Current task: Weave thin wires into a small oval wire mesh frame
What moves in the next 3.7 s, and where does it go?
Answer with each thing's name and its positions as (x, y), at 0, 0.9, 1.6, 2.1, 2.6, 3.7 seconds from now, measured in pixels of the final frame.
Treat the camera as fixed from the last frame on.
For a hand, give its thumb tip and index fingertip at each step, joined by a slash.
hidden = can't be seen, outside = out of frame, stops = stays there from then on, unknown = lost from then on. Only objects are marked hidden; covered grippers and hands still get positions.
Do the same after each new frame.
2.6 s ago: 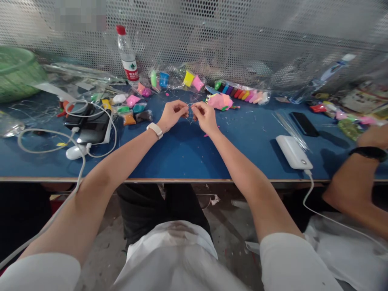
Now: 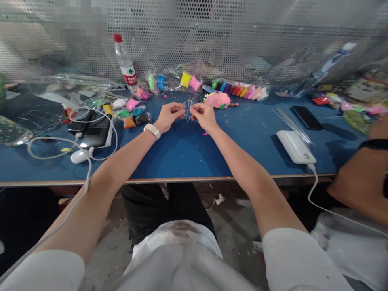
oval wire mesh frame: (188, 111) (170, 100) (172, 105) (165, 102) (169, 101) (173, 96)
pink plastic sculpting tool: (205, 134) (213, 127) (216, 121) stops
left hand: (187, 112)/(183, 108) (169, 103)/(161, 98) (162, 105)/(158, 101) (157, 104)/(156, 100) unknown
right hand: (184, 106)/(189, 110) (213, 130)/(216, 129) (188, 127)/(190, 132) (183, 107)/(185, 109) (182, 104)/(181, 102) (184, 97)/(185, 96)

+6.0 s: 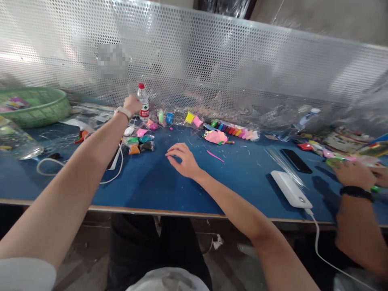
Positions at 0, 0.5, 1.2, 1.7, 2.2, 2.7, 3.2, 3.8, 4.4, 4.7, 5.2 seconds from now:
thin silver wire strand: (140, 100) (176, 132) (182, 145) (179, 142) (182, 143) (180, 142) (181, 143) (178, 144) (180, 138) stops
left hand: (156, 94)/(146, 98) (174, 114)/(168, 117) (172, 145)/(172, 148) (168, 142)/(170, 145) (173, 144)/(174, 144) (171, 143)/(173, 144) (170, 145)/(174, 148) (171, 145)/(171, 145) (168, 141)/(171, 141) (168, 140)/(171, 141) (171, 142)/(172, 144)
right hand: (168, 156)/(165, 156) (179, 142)/(182, 134) (191, 145)/(189, 147) (190, 145)/(184, 146) (190, 142)/(186, 144) (187, 141)/(184, 143) (187, 144)/(185, 145) (181, 144)/(179, 146) (188, 139)/(185, 142) (190, 139)/(188, 142) (186, 141)/(185, 145)

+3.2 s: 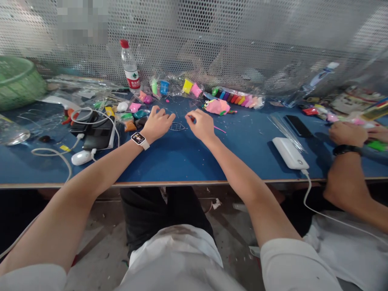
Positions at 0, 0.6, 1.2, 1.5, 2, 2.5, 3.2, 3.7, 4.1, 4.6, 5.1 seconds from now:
left hand: (169, 119)/(173, 122) (169, 119)/(169, 119) (166, 115)/(169, 115) (165, 114)/(170, 115) (169, 116)/(171, 118) (171, 120)/(171, 123) (171, 128)/(170, 128) (170, 129)/(169, 129) (174, 129)/(172, 129) (174, 128)/(174, 130) (171, 130)/(172, 131)
right hand: (186, 116)/(185, 118) (181, 116)/(178, 120) (188, 110)/(184, 114) (190, 109)/(187, 114) (186, 112)/(185, 118) (187, 111)/(186, 115) (182, 117)/(185, 118) (182, 124)/(186, 124) (182, 118)/(184, 120) (177, 119)/(177, 119) (173, 116)/(174, 119)

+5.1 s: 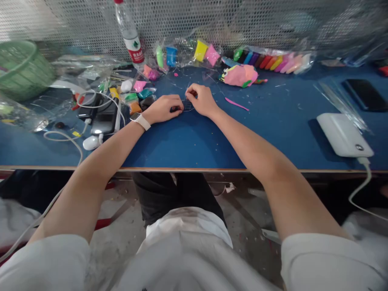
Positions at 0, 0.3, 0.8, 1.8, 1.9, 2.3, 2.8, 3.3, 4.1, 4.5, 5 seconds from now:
oval wire mesh frame: (187, 106) (189, 107) (189, 105) (193, 82) (185, 85) (179, 84) (179, 87) (180, 88) (178, 103) stops
thin silver wire strand: (187, 89) (188, 97) (186, 99) (196, 103) (189, 109) (180, 109) (178, 113) (180, 114) (189, 102) (192, 85) (183, 72)
left hand: (180, 111)/(181, 112) (182, 111)/(182, 114) (180, 111)/(181, 113) (183, 89)/(187, 95) (184, 88)/(187, 94) (172, 80)/(174, 82) (174, 85)/(178, 84) (175, 88)/(180, 85) (168, 92)/(174, 88) (177, 93)/(172, 98) (167, 81)/(171, 75)
right hand: (183, 94)/(184, 98) (184, 93)/(187, 98) (183, 96)/(189, 96) (195, 78)/(193, 86) (189, 83)/(187, 92) (185, 86)/(184, 85) (182, 82)/(185, 81) (187, 85)/(186, 84) (201, 69)/(206, 78) (219, 60)/(219, 73) (199, 69)/(205, 74)

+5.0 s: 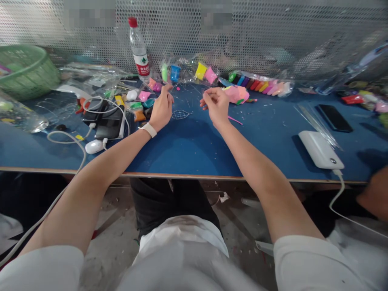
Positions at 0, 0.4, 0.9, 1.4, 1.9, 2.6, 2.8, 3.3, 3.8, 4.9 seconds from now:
thin silver wire strand: (187, 87) (189, 90) (190, 99) (202, 97) (200, 99) (202, 94) (203, 94) (204, 94) (203, 95) (190, 99)
left hand: (173, 94)/(175, 88) (175, 101)/(177, 97) (180, 106)/(185, 105) (179, 108)/(184, 110) (181, 110)/(182, 113) (181, 109)/(184, 109) (183, 108)/(188, 109) (183, 107)/(188, 108) (182, 109)/(186, 108) (175, 105)/(178, 104)
right hand: (202, 87)/(206, 91) (198, 88)/(201, 88) (191, 98)/(189, 102) (190, 99)/(187, 108) (190, 97)/(187, 108) (193, 97)/(188, 98) (195, 95)/(190, 96) (200, 91)/(196, 93) (193, 91)/(194, 95) (200, 88)/(198, 89)

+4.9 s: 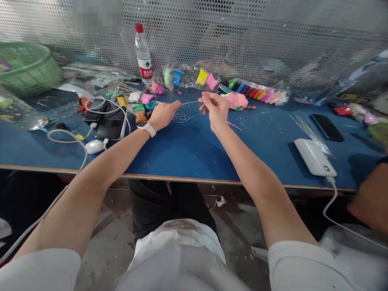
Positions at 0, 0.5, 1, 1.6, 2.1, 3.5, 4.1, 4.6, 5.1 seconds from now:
thin silver wire strand: (191, 103) (204, 102) (236, 126) (212, 113) (196, 102) (194, 108) hidden hidden hidden
left hand: (177, 108)/(180, 108) (181, 113)/(186, 112) (183, 116)/(184, 119) (182, 116)/(185, 115) (182, 111)/(183, 113) (182, 111)/(188, 112) (184, 116)/(187, 109) (184, 122)/(184, 124) (184, 118)/(184, 120)
right hand: (202, 93)/(200, 94) (223, 84)/(221, 87) (222, 88)/(217, 94) (212, 111)/(210, 112) (198, 111)/(197, 111) (193, 99)/(196, 107) (205, 101)/(208, 108) (210, 80)/(202, 94) (191, 122)/(190, 122)

